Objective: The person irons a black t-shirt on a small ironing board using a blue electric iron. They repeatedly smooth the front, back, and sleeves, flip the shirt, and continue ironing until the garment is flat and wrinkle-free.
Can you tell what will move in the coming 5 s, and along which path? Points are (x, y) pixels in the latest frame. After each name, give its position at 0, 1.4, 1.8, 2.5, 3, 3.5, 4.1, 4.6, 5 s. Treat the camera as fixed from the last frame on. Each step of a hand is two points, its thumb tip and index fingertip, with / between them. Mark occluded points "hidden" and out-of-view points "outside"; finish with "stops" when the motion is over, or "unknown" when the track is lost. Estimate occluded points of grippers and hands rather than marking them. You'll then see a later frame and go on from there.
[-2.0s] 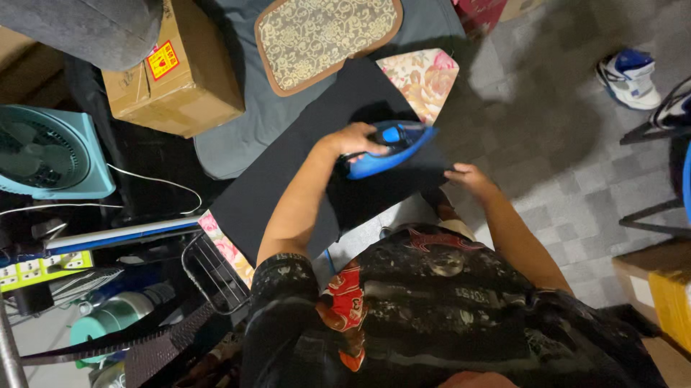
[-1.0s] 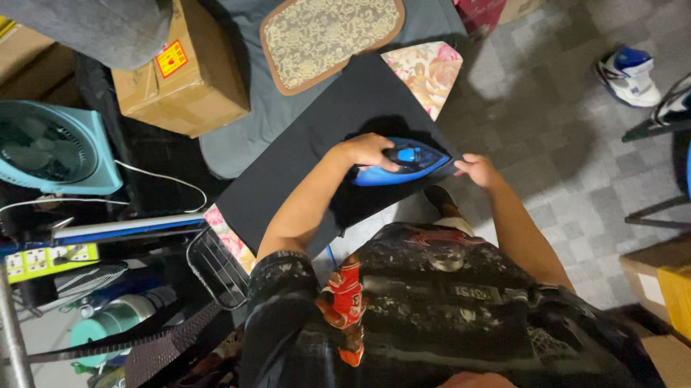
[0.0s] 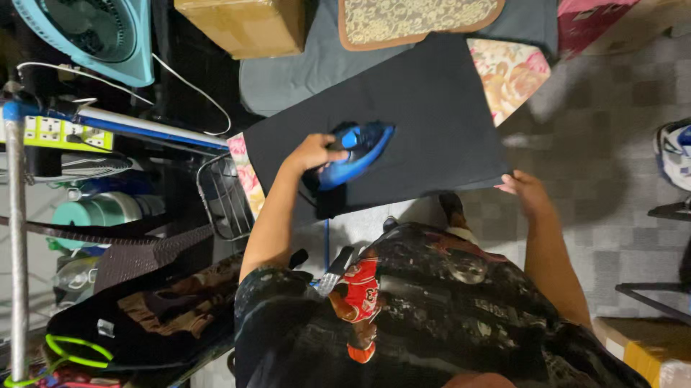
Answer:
blue electric iron: (351, 154) (316, 120) (342, 176) (279, 155) (276, 171) (260, 150) (224, 186) (221, 180) (212, 184)
left hand: (348, 155)/(340, 153) (311, 114)/(310, 115) (336, 184)/(331, 173) (265, 145)/(256, 152) (264, 169)/(262, 184) (241, 134)/(235, 143) (203, 183)/(205, 188) (200, 175)/(204, 180) (256, 228)/(256, 230)
right hand: (504, 174)/(502, 174) (483, 125)/(494, 113) (403, 114)/(409, 89) (391, 120)/(399, 94) (348, 159)/(344, 133) (352, 159)/(347, 133) (355, 160)/(349, 135) (353, 153)/(348, 128) (427, 164)/(421, 161)

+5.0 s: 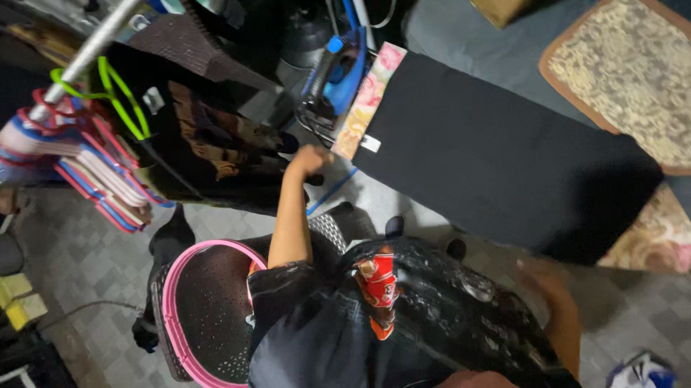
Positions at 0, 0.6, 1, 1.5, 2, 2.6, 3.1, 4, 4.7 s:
blue electric iron: (336, 78) (336, 78) (336, 78) (336, 78) (336, 78) (336, 78) (336, 78) (348, 79) (400, 131)
black t-shirt: (502, 156) (483, 164) (503, 144) (492, 152) stops
left hand: (334, 154)/(329, 155) (355, 172)/(346, 175) (385, 87)/(383, 96) (368, 125)/(363, 123) (415, 150)/(420, 130) (361, 150)/(358, 131) (346, 136)/(343, 132) (344, 88)/(325, 70) (398, 134)/(387, 127)
right hand: (531, 250)/(524, 241) (538, 256)/(536, 259) (595, 242)/(618, 219) (581, 224)/(595, 229) (524, 182)/(548, 163) (451, 174)/(466, 148) (380, 150)/(377, 132) (369, 158)/(367, 130) (466, 153)/(483, 130)

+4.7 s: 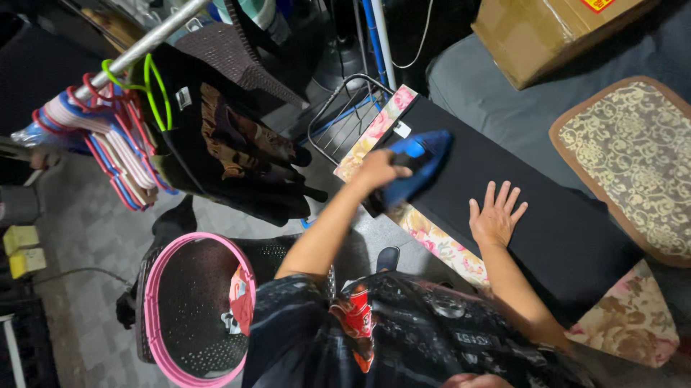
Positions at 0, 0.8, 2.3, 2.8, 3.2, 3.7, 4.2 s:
blue electric iron: (410, 168) (404, 131) (451, 142) (460, 190) (485, 179) (529, 177) (520, 237)
left hand: (408, 173)/(397, 163) (406, 127)/(389, 124) (468, 129)/(451, 126) (477, 194)/(465, 184) (513, 174)/(498, 168) (561, 173)/(535, 170) (542, 248)/(525, 233)
right hand: (472, 201)/(493, 181) (470, 201)/(492, 181) (560, 243)/(596, 234) (554, 237)/(587, 228) (554, 236)/(588, 227) (560, 243)/(591, 233) (576, 263)/(610, 258)

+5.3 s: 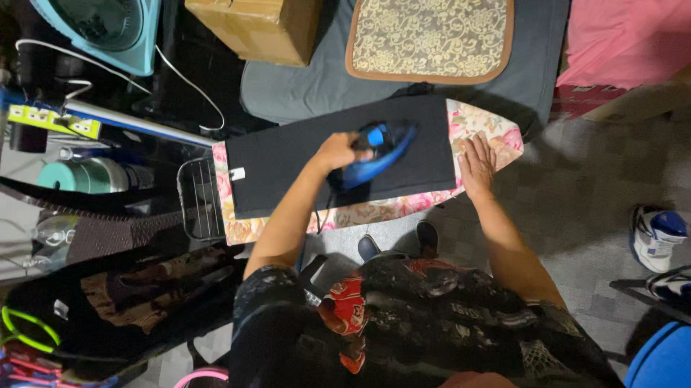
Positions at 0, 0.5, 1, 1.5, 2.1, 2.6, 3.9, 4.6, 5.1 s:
blue electric iron: (374, 154) (420, 145) (402, 129) (452, 144) (343, 157) (292, 152) (196, 203) (162, 236) (162, 236)
black t-shirt: (340, 160) (340, 160) (340, 160) (340, 160) (340, 160) (340, 160) (336, 159) (300, 162) (301, 154)
left hand: (368, 155)/(360, 147) (419, 147)/(417, 130) (400, 130)/(391, 125) (454, 149)/(447, 136) (333, 166)/(334, 151) (290, 142)/(279, 144) (190, 191)/(190, 192) (400, 138)/(390, 131) (328, 63)/(339, 58)
right hand: (461, 157)/(465, 141) (467, 162)/(474, 158) (443, 185)/(452, 184) (453, 182)/(463, 184) (443, 169)/(455, 157) (386, 148)/(395, 123) (426, 137)/(435, 126) (404, 113)/(411, 118) (302, 177)/(300, 174)

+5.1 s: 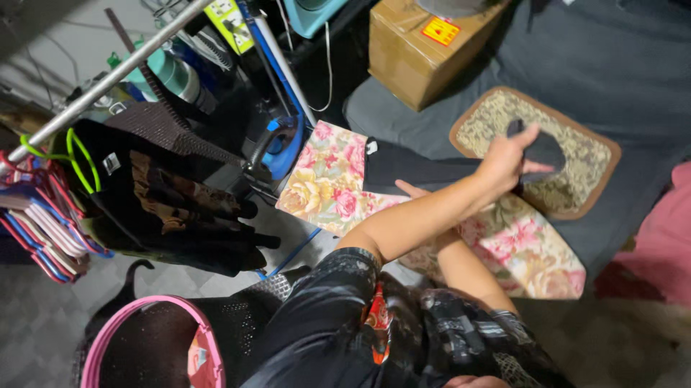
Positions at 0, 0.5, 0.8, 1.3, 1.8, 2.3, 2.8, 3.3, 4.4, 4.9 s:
blue electric iron: (278, 149) (278, 149) (278, 149) (278, 149) (278, 149) (278, 149) (278, 149) (278, 149) (325, 192) (334, 171)
black t-shirt: (453, 170) (440, 107) (452, 123) (436, 153) (443, 169) (410, 202) (417, 210) (419, 203) stops
left hand: (535, 125)/(542, 127) (317, 14)/(338, 12) (322, 49)/(340, 59) (339, 92)/(347, 103) (309, 114)/(313, 110) (301, 172)/(299, 171) (330, 133)/(323, 129) (354, 197)/(352, 178) (329, 198)/(320, 191) (343, 166)/(336, 159)
right hand: (406, 187)/(406, 184) (546, 141)/(545, 125) (584, 104)/(586, 98) (525, 181)/(537, 169) (596, 223)/(591, 213) (529, 228)/(537, 227) (536, 203)/(546, 201) (428, 223)/(443, 202) (418, 221)/(430, 201) (418, 223)/(430, 202)

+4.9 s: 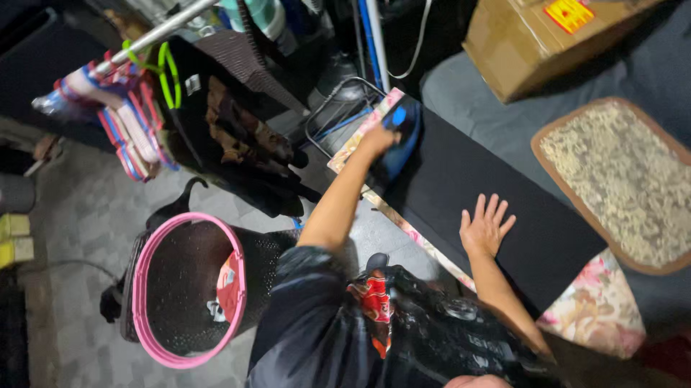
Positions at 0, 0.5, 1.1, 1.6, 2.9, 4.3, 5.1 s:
blue electric iron: (397, 142) (409, 127) (425, 153) (433, 199) (470, 222) (550, 201) (556, 208)
left hand: (401, 138)/(394, 129) (413, 120)/(401, 122) (431, 145)/(422, 140) (438, 198)/(428, 188) (469, 228)/(462, 213) (557, 200)/(545, 193) (561, 208)/(556, 196)
right hand: (465, 213)/(484, 195) (463, 213)/(482, 197) (463, 211)/(481, 193) (479, 215)/(500, 198) (500, 238)/(522, 223) (523, 270)/(531, 282) (527, 291)/(531, 296)

